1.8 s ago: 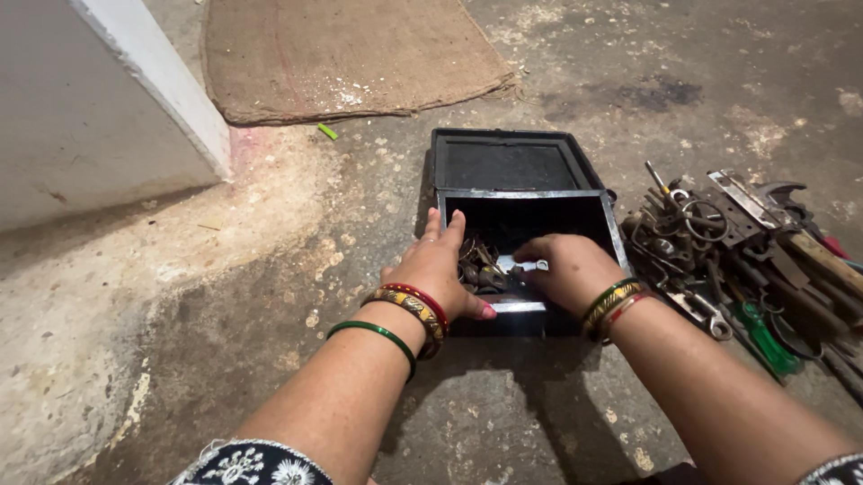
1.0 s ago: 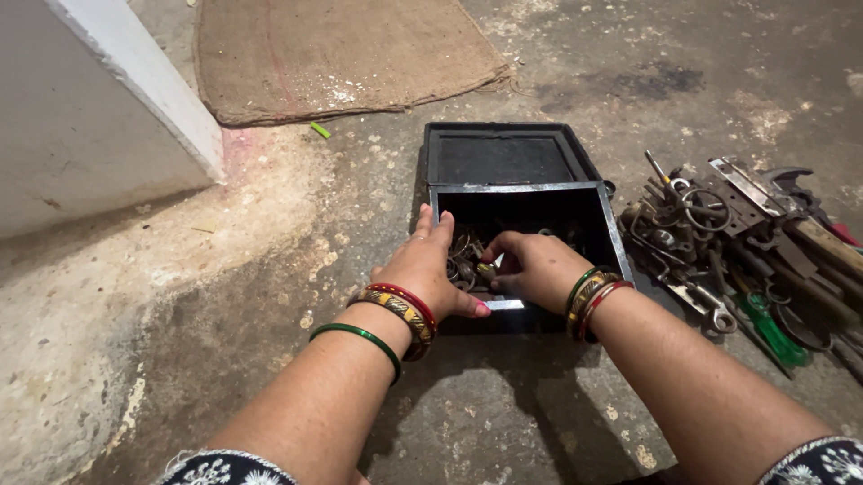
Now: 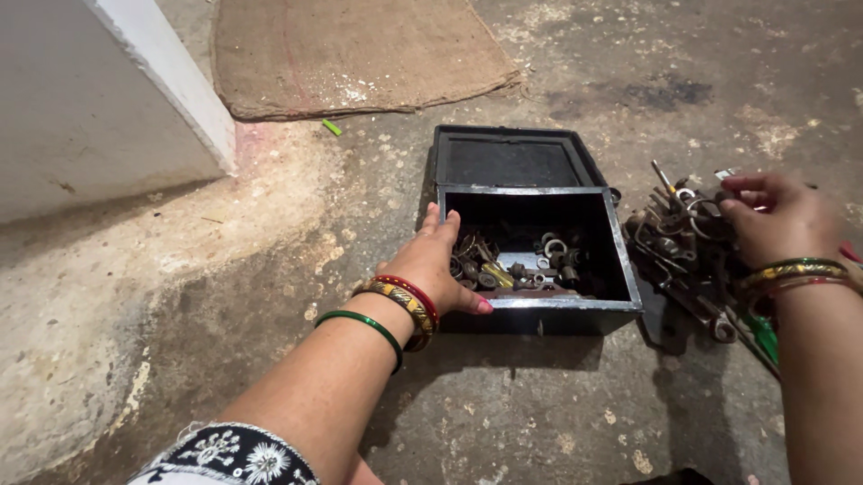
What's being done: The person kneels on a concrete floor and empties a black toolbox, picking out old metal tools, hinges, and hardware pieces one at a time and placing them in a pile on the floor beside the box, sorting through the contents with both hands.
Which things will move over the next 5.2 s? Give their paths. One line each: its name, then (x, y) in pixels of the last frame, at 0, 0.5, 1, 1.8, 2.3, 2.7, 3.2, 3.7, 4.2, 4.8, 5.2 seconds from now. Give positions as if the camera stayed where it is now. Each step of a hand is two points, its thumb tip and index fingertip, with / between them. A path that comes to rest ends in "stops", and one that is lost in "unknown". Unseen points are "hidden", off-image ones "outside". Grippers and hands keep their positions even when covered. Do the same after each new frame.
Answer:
black metal toolbox: (531, 233) (531, 233) (531, 233) (531, 233) (531, 233) (531, 233) (531, 233) (531, 233) (522, 233) (515, 250) (515, 245)
dark round metal fitting: hidden hidden hidden (544, 249) (549, 258) (577, 248) (724, 218) hidden hidden hidden hidden
left hand: (487, 320)/(450, 209) (486, 319)/(450, 209) (487, 319)/(450, 207) (489, 322)/(452, 210) (490, 319)/(454, 225) (488, 318)/(454, 225) (487, 318)/(454, 224) (482, 318)/(450, 225) (441, 260)/(419, 201) (419, 279)/(406, 206) (438, 259)/(396, 191)
right hand: (724, 205)/(729, 183) (716, 218)/(743, 188) (610, 191)/(619, 166) (568, 258)/(554, 246) (555, 265)/(540, 247) (594, 210)/(568, 199) (745, 207)/(734, 188) (678, 193)/(681, 176) (603, 247)/(622, 226) (607, 262)/(614, 236) (582, 271)/(599, 205)

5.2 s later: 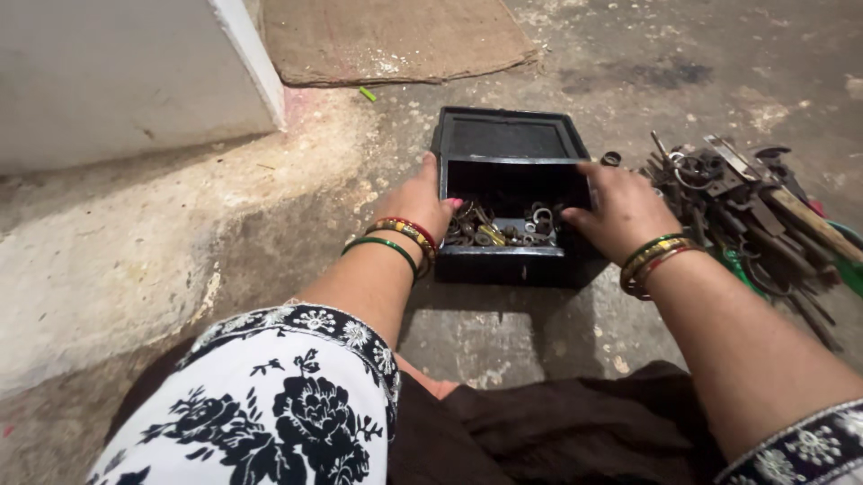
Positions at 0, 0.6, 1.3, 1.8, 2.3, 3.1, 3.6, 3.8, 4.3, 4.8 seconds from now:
small shiny metal piece: hidden hidden (482, 234) (486, 231) (654, 162) hidden hidden hidden hidden hidden
small rusty hardware piece: hidden hidden hidden hidden hidden hidden hidden hidden (507, 245) (520, 219)
left hand: (456, 204)/(424, 151) (475, 221)/(443, 162) (467, 223)/(468, 175) (453, 234)/(464, 181) (463, 251)/(465, 184) (464, 252)/(466, 186) (462, 248)/(465, 184) (459, 243)/(466, 182) stops
right hand: (568, 216)/(582, 166) (532, 236)/(520, 210) (473, 248)/(471, 230) (483, 238)/(472, 227) (632, 177)/(624, 156) (703, 226)/(721, 218) (526, 210)/(524, 196) (511, 234)/(503, 217) (513, 244)/(509, 241) (518, 219)/(511, 207)

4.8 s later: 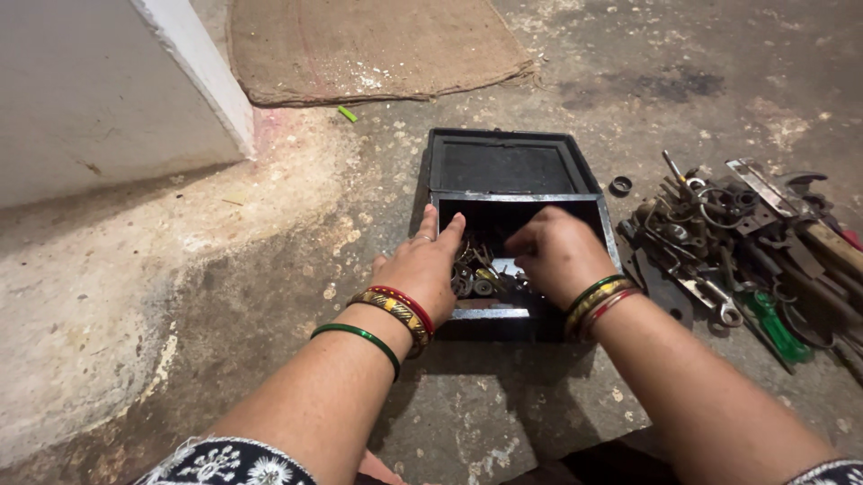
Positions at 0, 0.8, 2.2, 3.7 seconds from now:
small rusty hardware piece: (520, 259) (723, 247) hidden hidden
right hand: (518, 259)/(509, 244) (727, 254)/(731, 243) (521, 281)/(519, 266) (496, 294)/(503, 285)

